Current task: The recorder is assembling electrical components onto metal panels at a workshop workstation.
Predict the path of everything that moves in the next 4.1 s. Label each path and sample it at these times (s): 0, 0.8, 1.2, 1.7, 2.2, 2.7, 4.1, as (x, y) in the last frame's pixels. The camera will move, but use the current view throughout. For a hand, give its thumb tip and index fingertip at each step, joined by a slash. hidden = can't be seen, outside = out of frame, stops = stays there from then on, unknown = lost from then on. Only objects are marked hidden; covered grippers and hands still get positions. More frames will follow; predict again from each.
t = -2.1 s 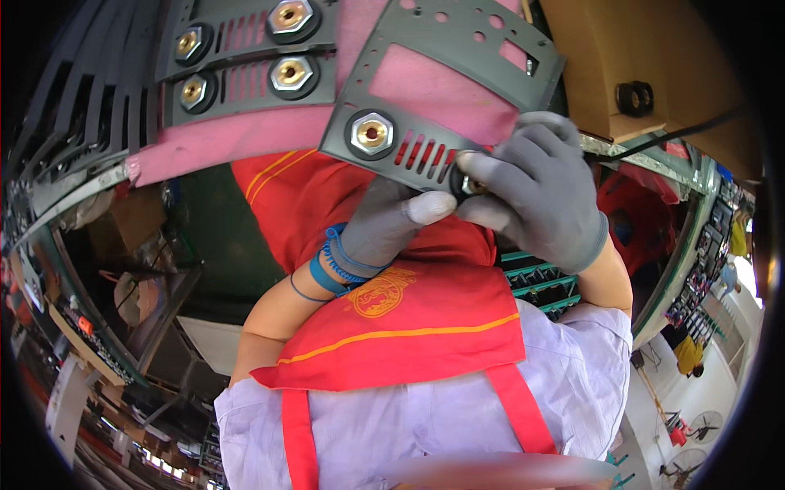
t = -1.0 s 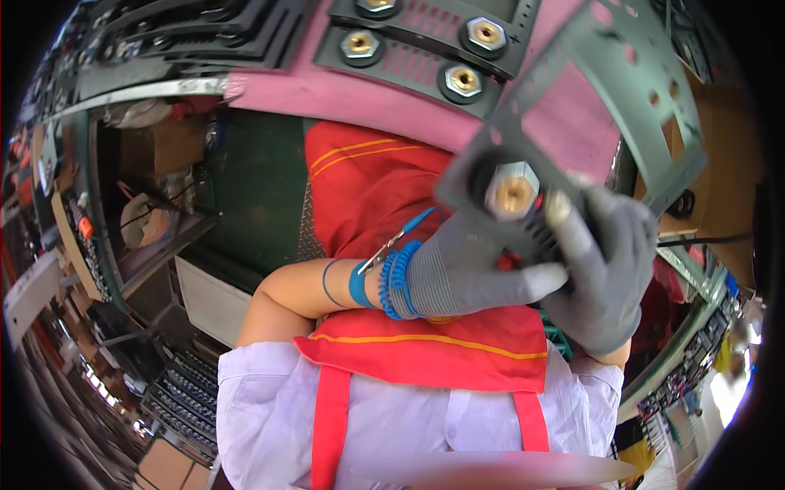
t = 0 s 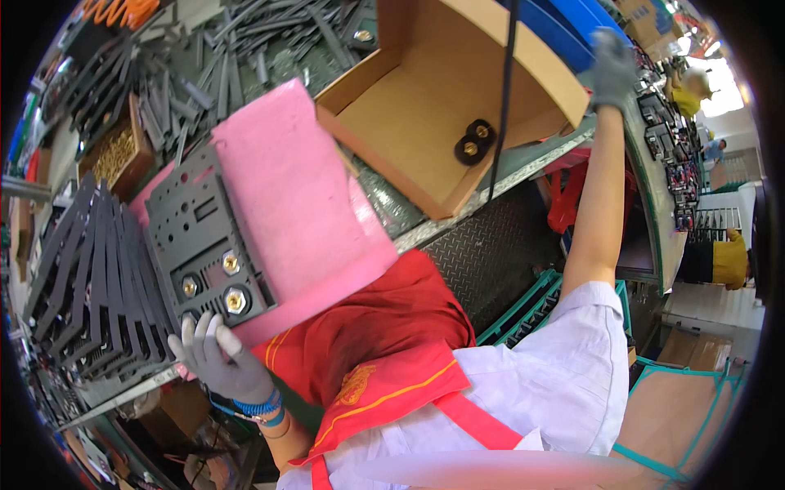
grey metal panel: hidden hidden (235, 154) (344, 288) (350, 248) (342, 249) (342, 249)
black socket with brass core: (469, 151) (469, 151) hidden hidden hidden (349, 239) (314, 358)
silver hex nut with black washer: hidden hidden hidden hidden hidden (348, 221) (332, 355)
left hand: (218, 331)/(216, 319) (234, 333)/(232, 315) (277, 441)/(266, 314) (355, 344)/(361, 308) (341, 300)/(371, 305) (356, 362)/(350, 335) (302, 371)/(328, 346)
right hand: (596, 37)/(601, 33) (629, 33)/(630, 20) (433, 246)/(435, 252) (432, 146)/(422, 121) (481, 148)/(472, 128) (373, 197)/(332, 214) (332, 287)/(306, 282)

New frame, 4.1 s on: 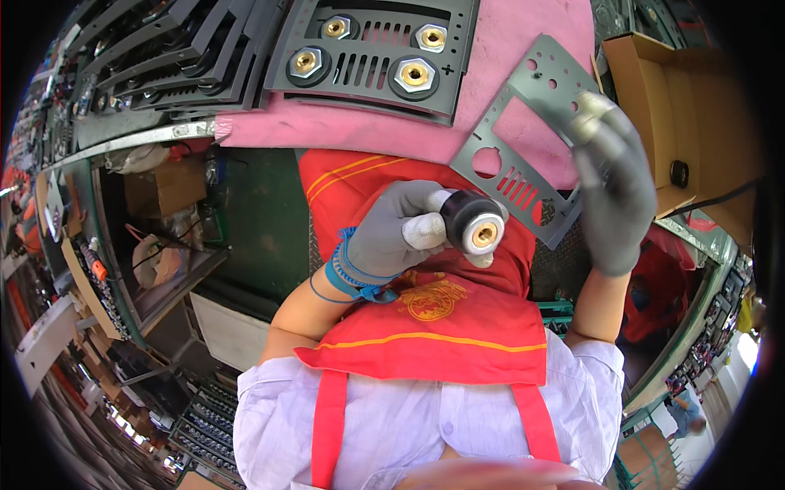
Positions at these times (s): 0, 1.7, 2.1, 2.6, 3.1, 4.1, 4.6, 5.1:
grey metal panel: (534, 137) (542, 153) (547, 151) (541, 144) (540, 143) (549, 150) (548, 124) (548, 124)
black socket with brass core: (469, 220) (499, 207) (502, 188) (496, 186) (496, 182) (505, 180) (498, 136) (498, 136)
silver hex nut with black washer: (483, 233) (534, 186) (506, 188) (499, 186) (497, 180) (504, 180) (498, 136) (498, 136)
left hand: (433, 225)/(476, 218) (463, 208)/(495, 199) (449, 186)/(505, 191) (463, 185)/(498, 186) (474, 186)/(494, 194) (462, 175)/(494, 185) (447, 185)/(478, 170) (466, 246)/(490, 228)
right hand: (561, 164)/(562, 135) (527, 207)/(542, 192) (520, 223)/(519, 191) (522, 212)/(520, 186) (503, 237)/(512, 189) (651, 180)/(657, 169) (681, 167)/(678, 142) (711, 166)/(668, 119)

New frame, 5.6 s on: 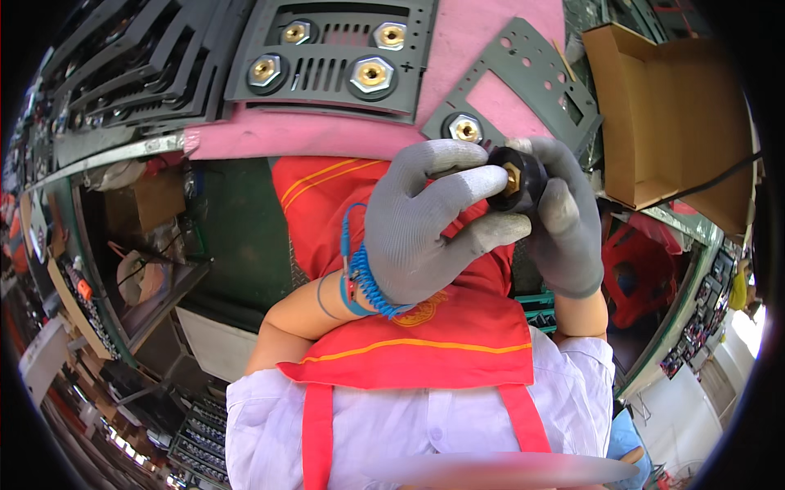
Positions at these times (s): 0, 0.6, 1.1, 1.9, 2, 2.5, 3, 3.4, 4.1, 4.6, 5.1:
grey metal panel: (515, 100) (515, 100) (515, 100) (515, 100) (515, 100) (516, 128) (518, 121) (520, 125) stops
black socket with brass core: (464, 129) (464, 129) (464, 129) (464, 129) (464, 129) (465, 136) (470, 130) (469, 130) (471, 130) (468, 126) (471, 152)
black socket with brass core: (515, 180) (482, 207) (478, 228) (470, 207) (478, 205) (516, 208) (521, 202) (520, 201) (522, 199) (524, 204) (528, 224)
silver hex nut with black washer: (464, 129) (464, 129) (464, 129) (464, 129) (464, 129) (465, 136) (470, 130) (469, 130) (471, 130) (468, 126) (471, 152)
silver hex nut with black washer: (620, 167) (505, 210) (489, 236) (529, 206) (512, 206) (551, 139) (529, 198) (525, 199) (527, 195) (524, 203) (527, 224)
left hand: (507, 232)/(499, 176) (472, 245)/(481, 209) (442, 230)/(472, 220) (449, 202)/(473, 207) (464, 196)/(487, 196) (481, 208)/(508, 194) (496, 210)/(512, 198) (496, 203)/(511, 205) (499, 202)/(513, 205) (496, 202)/(508, 208) (516, 234)/(512, 223)
right hand: (563, 168)/(509, 145) (485, 241)/(501, 199) (517, 219)/(522, 205) (505, 238)/(533, 218) (504, 232)/(525, 213) (543, 161)/(557, 147) (539, 228)/(542, 200) (540, 228)/(544, 206) (530, 223)/(535, 192) (568, 236)/(586, 233) (521, 260)/(538, 183)

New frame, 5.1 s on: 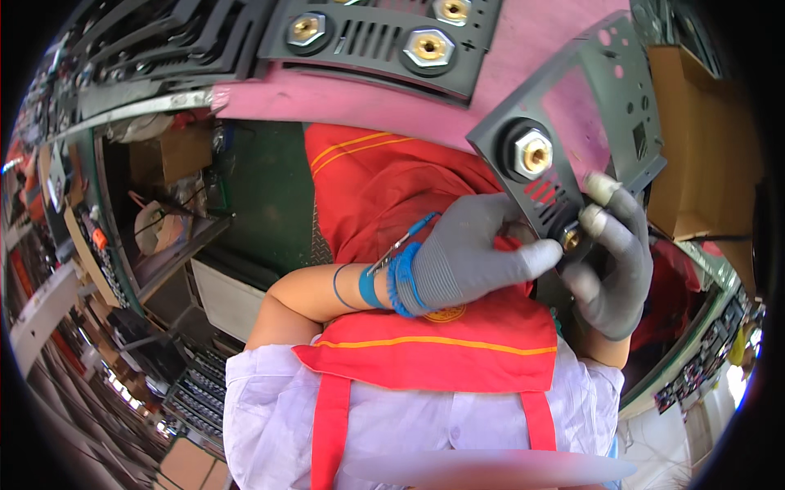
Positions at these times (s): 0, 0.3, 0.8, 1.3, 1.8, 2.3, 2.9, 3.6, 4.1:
grey metal panel: (577, 135) outside outside stops
black socket with brass core: (531, 153) outside (313, 5) stops
black socket with brass core: (570, 239) (549, 172) (461, 21) (461, 21) (461, 21) (461, 21) (461, 21) (461, 21) hidden
silver hex nut with black washer: (531, 153) outside (313, 5) stops
silver hex nut with black washer: (570, 239) (549, 172) (461, 21) (461, 21) (461, 21) (461, 21) (461, 21) (461, 21) hidden
red plastic strap: hidden hidden hidden hidden (694, 334) (738, 278) hidden (703, 130) (658, 164)
cardboard box with lid: (699, 153) (699, 153) (699, 153) (699, 153) (699, 153) (699, 153) (699, 153) (699, 153) (737, 209)
left hand: (557, 246)/(552, 232) (452, 160)/(461, 126) (507, 222)/(502, 204) (675, 257)/(687, 251) (592, 448)/(632, 437) unknown
right hand: (556, 275)/(591, 199) (482, 139)/(449, 50) (726, 296)/(738, 293) (742, 298)/(744, 293) outside/(634, 487) (652, 340)/(661, 318) unknown

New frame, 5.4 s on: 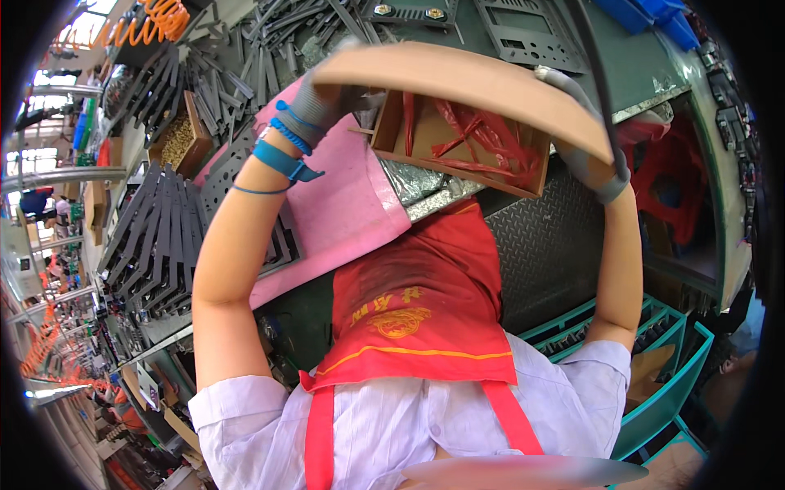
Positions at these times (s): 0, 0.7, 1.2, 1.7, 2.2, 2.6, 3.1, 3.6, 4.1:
cardboard box with lid: (464, 122) (444, 125) (471, 105) (619, 469) (569, 474) stops
left hand: (365, 49)/(391, 55) (366, 194)/(357, 162) (252, 209)/(241, 158) (311, 173)/(314, 120) (301, 210)/(313, 167) (290, 244)/(298, 203) (297, 336)/(282, 313) (258, 342)/(250, 327) (190, 430)/(190, 421)
right hand: (549, 123)/(547, 80) (516, 217)/(536, 152) (561, 245)/(571, 130) (585, 488)/(593, 480) (582, 489)/outside (570, 249)/(569, 239) (372, 306)/(362, 303) (321, 321)/(316, 316) (203, 323)/(203, 317)

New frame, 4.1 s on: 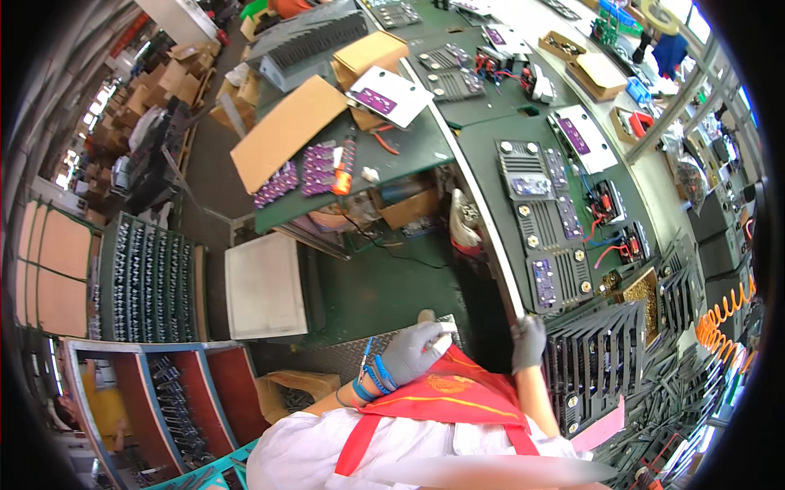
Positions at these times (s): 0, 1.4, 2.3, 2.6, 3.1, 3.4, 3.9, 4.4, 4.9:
white square tray: (265, 288) (265, 288) (265, 288) (265, 288) (265, 288) (265, 288) (265, 288) (266, 288) (280, 301)
left hand: (448, 340)/(451, 327) (375, 199)/(376, 191) (342, 217)/(339, 211) (337, 247)/(331, 246) (285, 329)/(287, 328) (253, 378)/(256, 378) (247, 340)/(253, 343) (286, 346)/(289, 350) (282, 360)/(301, 366)
right hand: (525, 319)/(526, 315) (523, 292)/(522, 290) (479, 161)/(478, 161) (469, 129)/(461, 130) (303, 125)/(302, 109) (292, 264)/(292, 262) (280, 291)/(285, 289) (292, 250)/(294, 244) (301, 243)/(314, 239)

